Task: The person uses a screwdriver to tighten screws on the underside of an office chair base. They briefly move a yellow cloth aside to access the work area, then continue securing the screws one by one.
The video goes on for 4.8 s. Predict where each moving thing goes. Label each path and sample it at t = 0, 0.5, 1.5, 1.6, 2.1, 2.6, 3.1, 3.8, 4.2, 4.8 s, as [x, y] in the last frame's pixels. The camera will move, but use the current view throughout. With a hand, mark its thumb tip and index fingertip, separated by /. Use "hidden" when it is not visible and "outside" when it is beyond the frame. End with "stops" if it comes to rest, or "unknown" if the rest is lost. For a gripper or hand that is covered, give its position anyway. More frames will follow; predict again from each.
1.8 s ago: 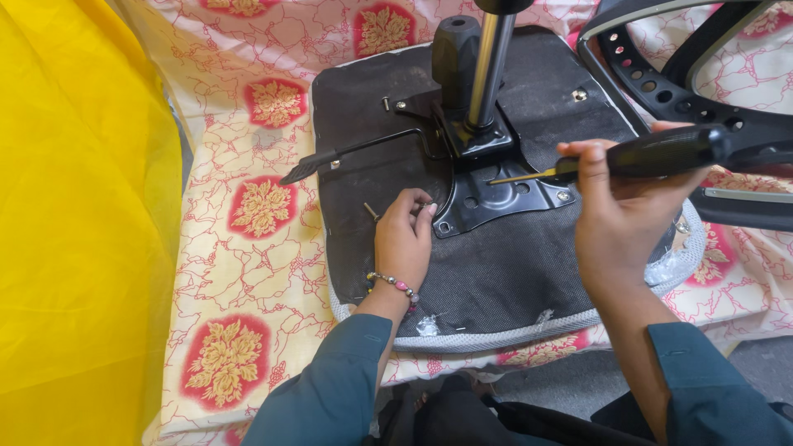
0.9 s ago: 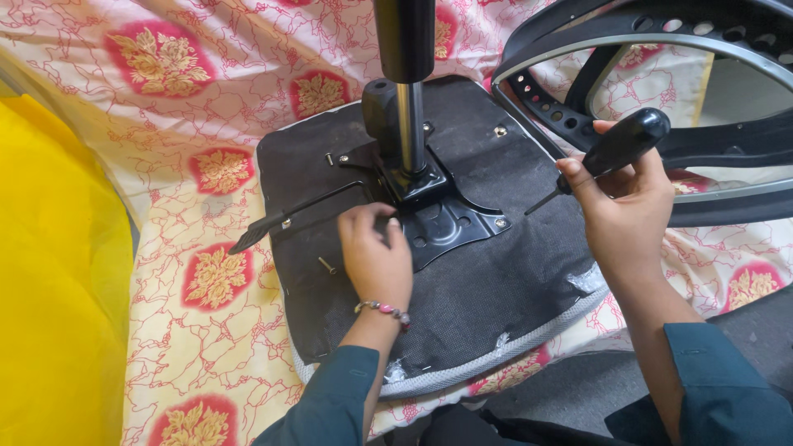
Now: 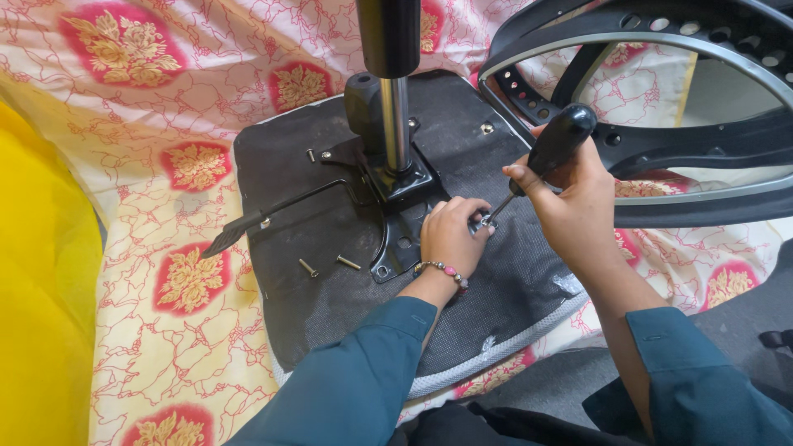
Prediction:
black-handled screwdriver: [538, 164] [507, 164] [500, 152] [497, 153] [502, 154] [491, 158] [519, 158] [515, 167] [510, 159] [504, 154]
silver screw: [483, 223] [484, 224] [490, 218] [490, 218] [489, 220] [489, 222] [489, 224] [492, 226] [492, 223] [499, 222]
right hand: [512, 167]/[538, 135] [494, 183]/[498, 161] [487, 181]/[493, 159] [490, 184]/[486, 158] [476, 172]/[491, 162] [483, 185]/[478, 164] [497, 183]/[508, 151] [494, 193]/[503, 167] [489, 166]/[502, 129] [493, 168]/[484, 145]

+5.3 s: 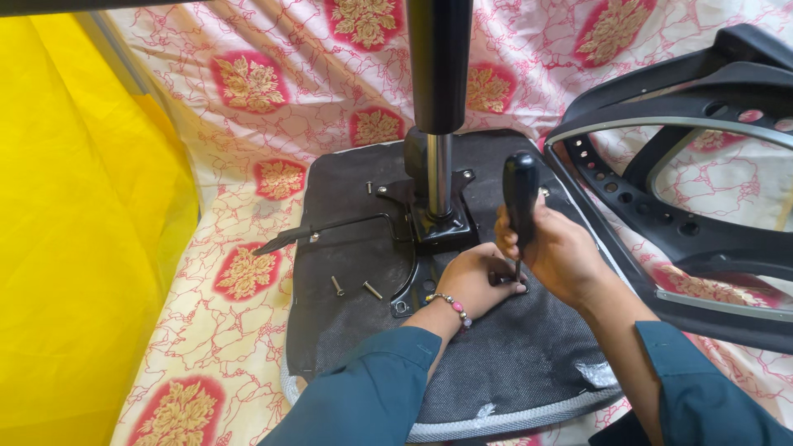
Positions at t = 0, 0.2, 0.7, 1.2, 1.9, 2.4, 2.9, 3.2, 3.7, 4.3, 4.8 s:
left hand: [528, 287]/[515, 276] [521, 294]/[517, 282] [522, 295]/[515, 282] [514, 289]/[512, 278] [507, 290]/[505, 281] stops
right hand: [534, 199]/[502, 221] [568, 190]/[517, 209] [551, 186]/[506, 226] [542, 196]/[504, 220] [545, 207]/[501, 231] [541, 210]/[503, 225] [550, 216]/[509, 221] [543, 213]/[502, 228] [537, 217]/[501, 228] [527, 213]/[492, 224] [548, 212]/[519, 223]

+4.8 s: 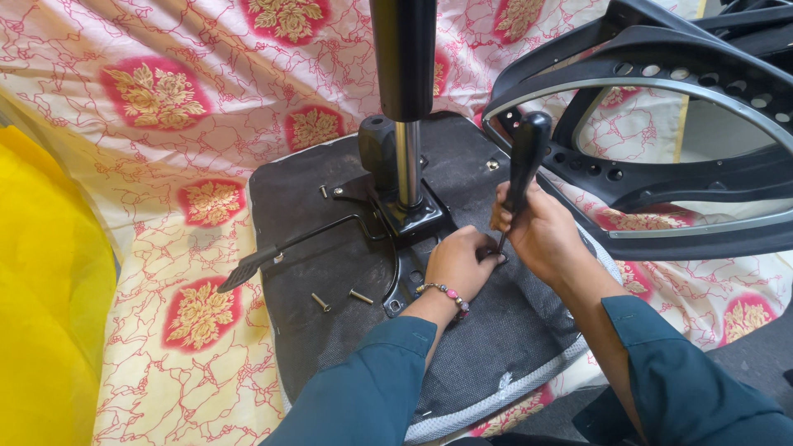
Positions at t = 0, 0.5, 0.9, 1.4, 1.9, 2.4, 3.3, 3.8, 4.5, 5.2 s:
black-handled screwdriver: [519, 182] [518, 177] [518, 180] [517, 179] [533, 177] [533, 181] [533, 179] [534, 178] [572, 231] [544, 242]
right hand: [533, 177]/[507, 194] [533, 176]/[503, 188] [543, 178]/[506, 194] [540, 177]/[505, 192] [564, 165]/[516, 196] [562, 176]/[514, 199] [551, 175]/[514, 188] [537, 181]/[516, 187] [538, 219]/[543, 202] [519, 230]/[521, 213]

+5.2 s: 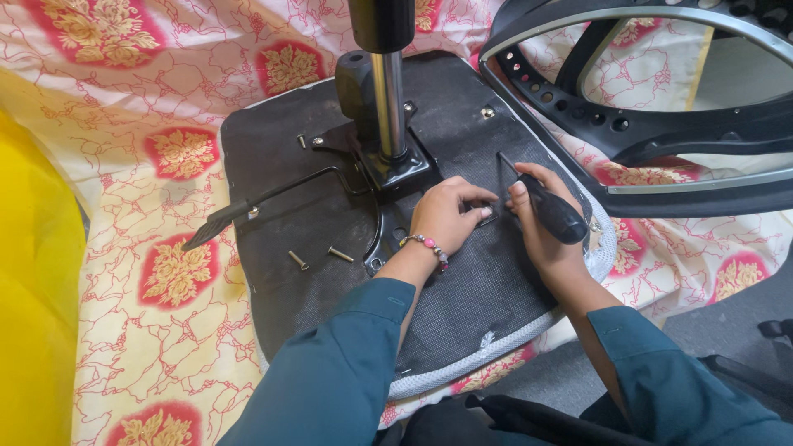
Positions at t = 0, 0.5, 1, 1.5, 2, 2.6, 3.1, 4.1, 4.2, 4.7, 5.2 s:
black-handled screwdriver: [540, 199] [581, 178] [588, 154] [542, 143] [526, 149] [485, 142] [505, 144] [520, 134] [505, 139] [520, 135] [534, 131]
right hand: [514, 186]/[517, 168] [542, 175]/[552, 167] [549, 161]/[558, 160] [507, 168]/[525, 160] [496, 168]/[508, 157] [475, 162]/[495, 121] [482, 159]/[504, 114] [492, 140]/[508, 96] [482, 143]/[488, 113] [518, 115]/[517, 91] [581, 75]/[519, 101]

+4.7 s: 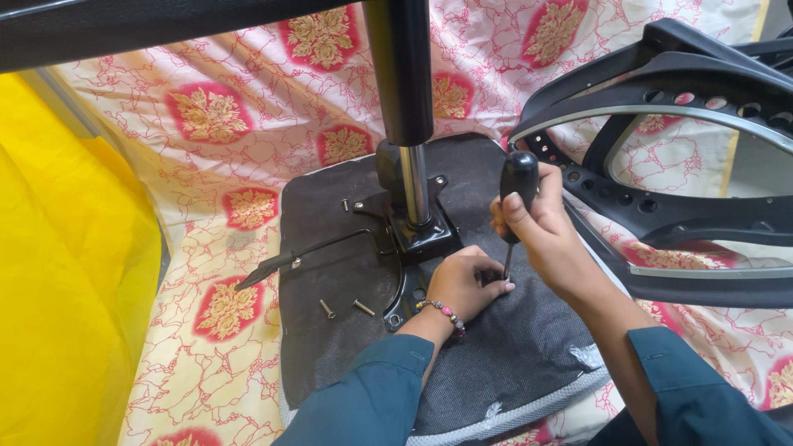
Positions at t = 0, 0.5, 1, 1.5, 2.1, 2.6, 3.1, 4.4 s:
right hand: [509, 195]/[514, 173] [563, 164]/[512, 182] [534, 156]/[498, 190] [575, 160]/[499, 176] [553, 169]/[510, 173] [533, 179]/[519, 151] [537, 182]/[517, 156] [561, 177]/[501, 173]

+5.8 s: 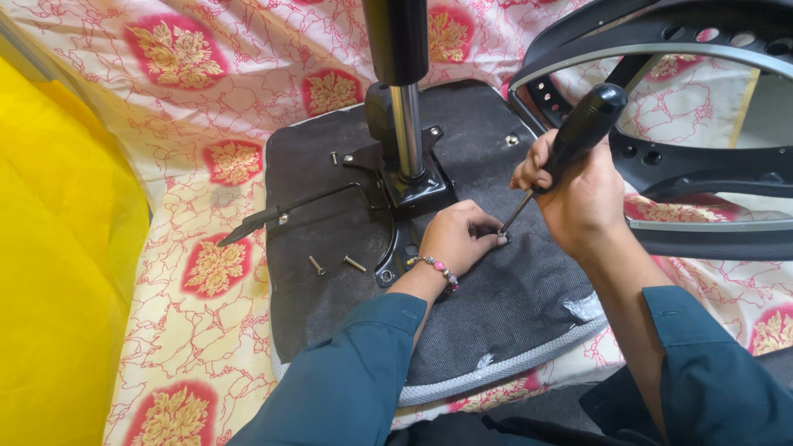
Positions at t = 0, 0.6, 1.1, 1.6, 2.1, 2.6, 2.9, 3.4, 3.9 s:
black-handled screwdriver: [560, 156] [529, 151] [556, 158] [532, 150] [529, 145] [541, 156] [559, 149] [544, 151] [608, 191]
right hand: [612, 109]/[545, 164] [549, 149]/[523, 128] [594, 122]/[531, 158] [561, 146]/[508, 159] [541, 150]/[508, 153] [565, 136]/[525, 166] [547, 150]/[532, 160] [529, 163]/[515, 160] [581, 183]/[592, 173]

